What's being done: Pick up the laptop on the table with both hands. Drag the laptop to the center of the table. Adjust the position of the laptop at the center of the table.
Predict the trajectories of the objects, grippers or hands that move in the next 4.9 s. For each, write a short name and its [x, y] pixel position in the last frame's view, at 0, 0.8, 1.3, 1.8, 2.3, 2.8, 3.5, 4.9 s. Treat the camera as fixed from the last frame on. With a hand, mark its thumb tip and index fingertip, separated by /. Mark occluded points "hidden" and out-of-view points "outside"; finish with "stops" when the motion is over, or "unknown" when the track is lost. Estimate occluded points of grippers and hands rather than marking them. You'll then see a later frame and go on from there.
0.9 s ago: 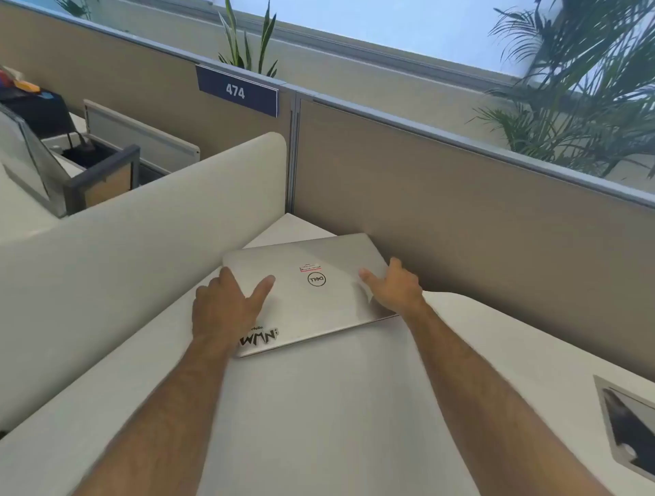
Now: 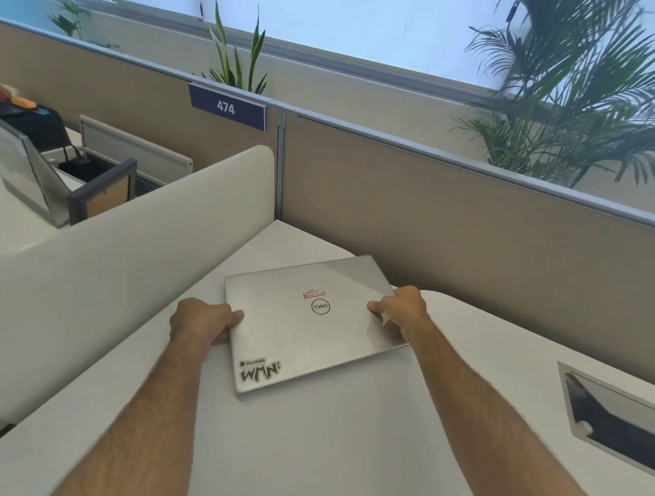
silver Dell laptop with stickers: [315, 316] [405, 461] outside outside outside outside outside outside
left hand: [241, 320]/[225, 320] [296, 463]/[287, 453] outside outside outside outside outside outside
right hand: [368, 308]/[379, 307] [495, 456]/[513, 439] outside outside outside outside outside outside

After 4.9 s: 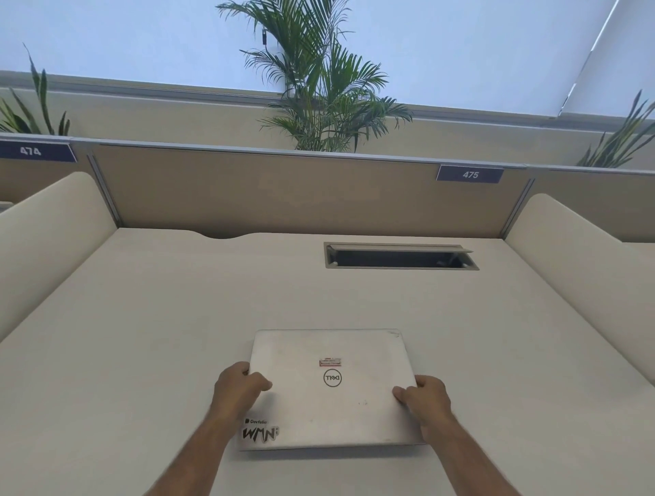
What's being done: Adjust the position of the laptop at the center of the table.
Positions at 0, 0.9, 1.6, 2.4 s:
silver Dell laptop with stickers: [331, 387] [331, 387] [330, 368] [326, 339]
left hand: [268, 385]/[261, 384] [264, 393]/[256, 392] [268, 377]/[261, 362] [272, 348]/[264, 335]
right hand: [396, 396]/[398, 391] [388, 394]/[401, 393] [384, 375]/[390, 373] [376, 344]/[382, 343]

